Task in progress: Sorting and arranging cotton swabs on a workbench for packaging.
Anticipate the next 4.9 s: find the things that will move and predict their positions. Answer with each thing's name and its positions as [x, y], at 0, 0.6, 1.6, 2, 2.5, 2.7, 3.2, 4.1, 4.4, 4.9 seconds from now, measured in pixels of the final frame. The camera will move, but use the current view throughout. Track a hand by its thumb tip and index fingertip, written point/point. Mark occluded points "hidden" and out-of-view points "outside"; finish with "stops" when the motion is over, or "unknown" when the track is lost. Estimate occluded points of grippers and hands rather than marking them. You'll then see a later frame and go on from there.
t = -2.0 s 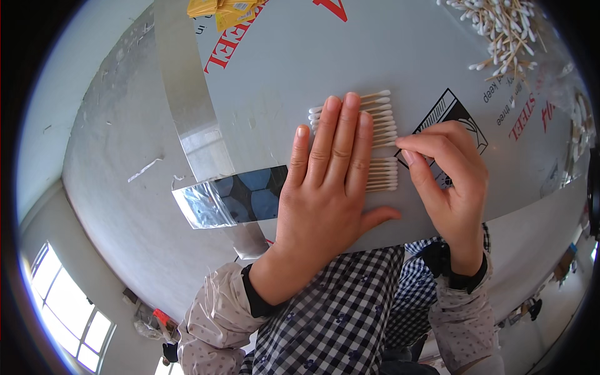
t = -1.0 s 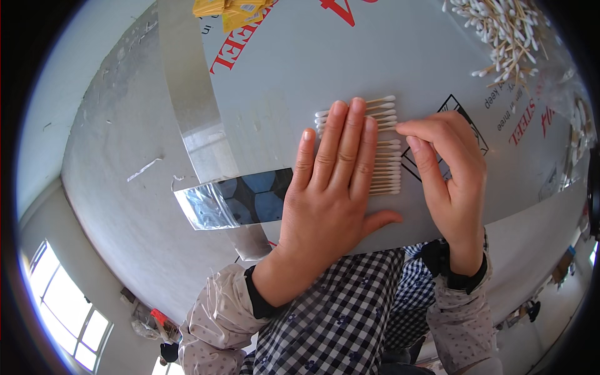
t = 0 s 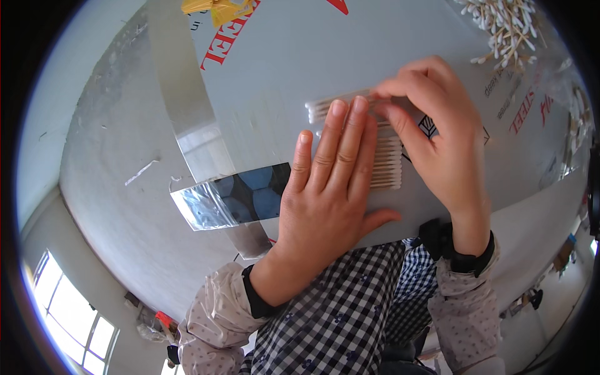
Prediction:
small bunch of cotton swabs: [343, 103] [369, 74] stops
single cotton swab: hidden [376, 175] [432, 173] [440, 183] [459, 199] [459, 192] [466, 188] hidden hidden hidden
single cotton swab: [350, 129] [350, 129] [350, 129] [350, 129] [350, 129] [350, 129] [350, 129] [350, 129] [339, 118] [350, 127]
right hand: [397, 100]/[394, 90] [418, 179]/[420, 173] [462, 186]/[464, 174] [448, 190]/[451, 177] [472, 192]/[460, 193] [474, 185]/[464, 182] [480, 181]/[475, 181] [403, 126]/[401, 105] [405, 125]/[396, 111] [425, 129]/[421, 118]

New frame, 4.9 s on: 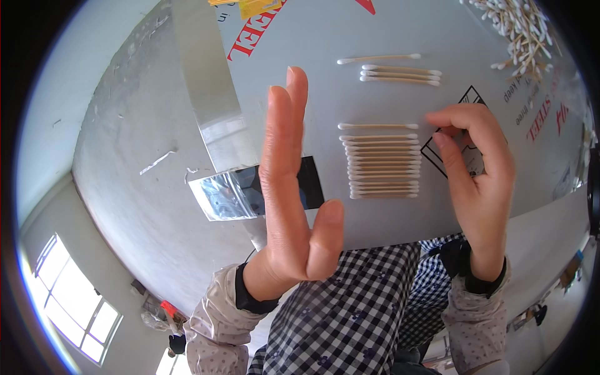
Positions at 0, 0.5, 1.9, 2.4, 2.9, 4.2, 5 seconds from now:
row of cotton swabs: [382, 167] [382, 167] [382, 167] [382, 167] [382, 167] [382, 167] [374, 153]
single cotton swab: [378, 126] [391, 127] [383, 86] hidden hidden hidden hidden
left hand: [346, 209]/[277, 87] [398, 218]/[371, 117] [258, 210]/[225, 104] [203, 324]/[196, 286] [275, 365]/[222, 354] [238, 324]/[203, 314] [268, 155]/[272, 107]
right hand: [445, 133]/[441, 122] [431, 136]/[429, 123] [404, 133]/[408, 124] [448, 141]/[439, 119] [412, 188]/[431, 153] [453, 161]/[451, 150] [387, 109]/[397, 103]

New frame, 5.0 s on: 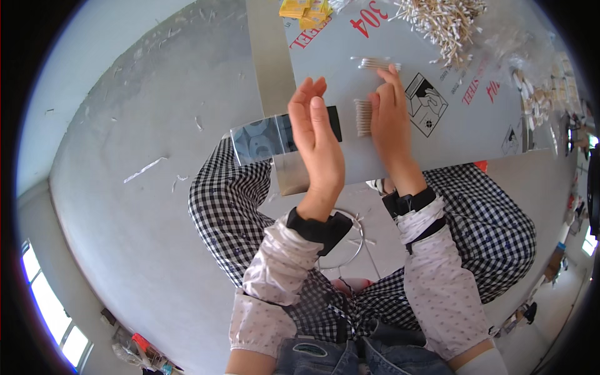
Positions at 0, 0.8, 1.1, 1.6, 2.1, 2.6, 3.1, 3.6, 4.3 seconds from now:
row of cotton swabs: [367, 117] [326, 120] [327, 120] [329, 119] [312, 128] [302, 131] [293, 134] [289, 138] [287, 145]
small clear plastic bag: [260, 141] [260, 141] [260, 141] [260, 141] [281, 139] [283, 141] [281, 139] [286, 140] [275, 139]
left hand: [314, 99]/[310, 80] [303, 100]/[303, 76] [310, 99]/[309, 73] [290, 133]/[270, 95] [302, 151]/[293, 115] [304, 151]/[294, 116] [302, 151]/[295, 116] [307, 155]/[294, 115] [292, 130]/[270, 105]
right hand: [372, 94]/[378, 90] [333, 98]/[332, 87] [331, 95]/[330, 69] [334, 93]/[336, 67] [325, 99]/[319, 73] unknown

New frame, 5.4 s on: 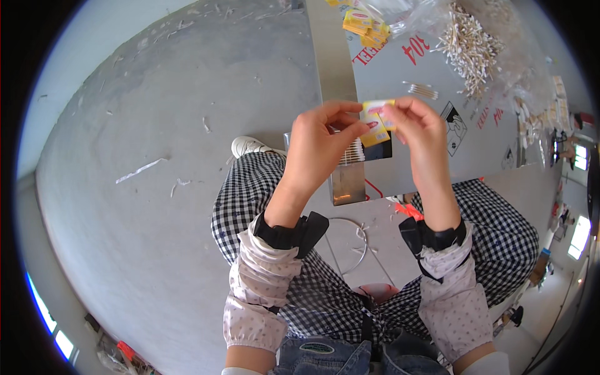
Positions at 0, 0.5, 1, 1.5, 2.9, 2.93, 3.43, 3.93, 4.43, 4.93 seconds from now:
row of cotton swabs: [349, 151] [349, 151] [344, 145] [338, 148] [337, 140] stops
small bunch of cotton swabs: [422, 91] [422, 91] [422, 91] [422, 91] [428, 126] [427, 126] [420, 124] [422, 125] [432, 127] [432, 127]
small clear plastic bag: [339, 153] [339, 153] [333, 145] [329, 148] [313, 145] stops
yellow label card: [373, 130] [366, 147] [369, 146] [345, 144] [323, 149] stops
yellow label card: [382, 112] [387, 59] stops
loose handful of cotton swabs: hidden hidden hidden hidden [466, 99] [460, 100] [430, 112] [430, 112] [429, 116] [423, 118]
left hand: [362, 125]/[358, 114] [364, 127]/[357, 108] [333, 140]/[317, 125] [333, 144]/[319, 129] [408, 138]/[418, 124] [409, 140]/[420, 126] [399, 135]/[407, 125] [406, 121]/[411, 112] [406, 122]/[412, 113] [407, 117]/[409, 110]
right hand: [384, 106]/[383, 106] [374, 130]/[377, 118] [375, 143]/[384, 145] [356, 142]/[363, 145] [473, 109]/[469, 97] [469, 110]/[465, 98] [454, 114]/[449, 99] [430, 147]/[433, 139] [445, 128]/[446, 116] [449, 126]/[448, 119]

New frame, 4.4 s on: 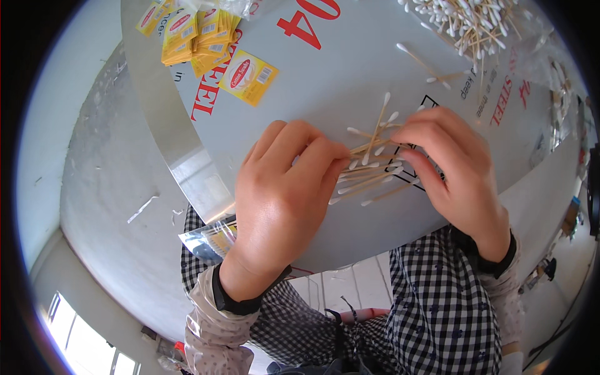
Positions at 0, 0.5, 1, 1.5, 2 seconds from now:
few wooden cotton swabs: [364, 150] [357, 150] [395, 152] [448, 168] [510, 207]
left hand: [331, 165]/[334, 155] [322, 169]/[317, 165] [348, 169]/[355, 180] [355, 196]/[368, 186] [297, 178]/[309, 168]
right hand: [414, 151]/[412, 138] [423, 147]/[418, 138] [419, 166]/[414, 129] [448, 168]/[425, 169] [510, 207]/[507, 211]

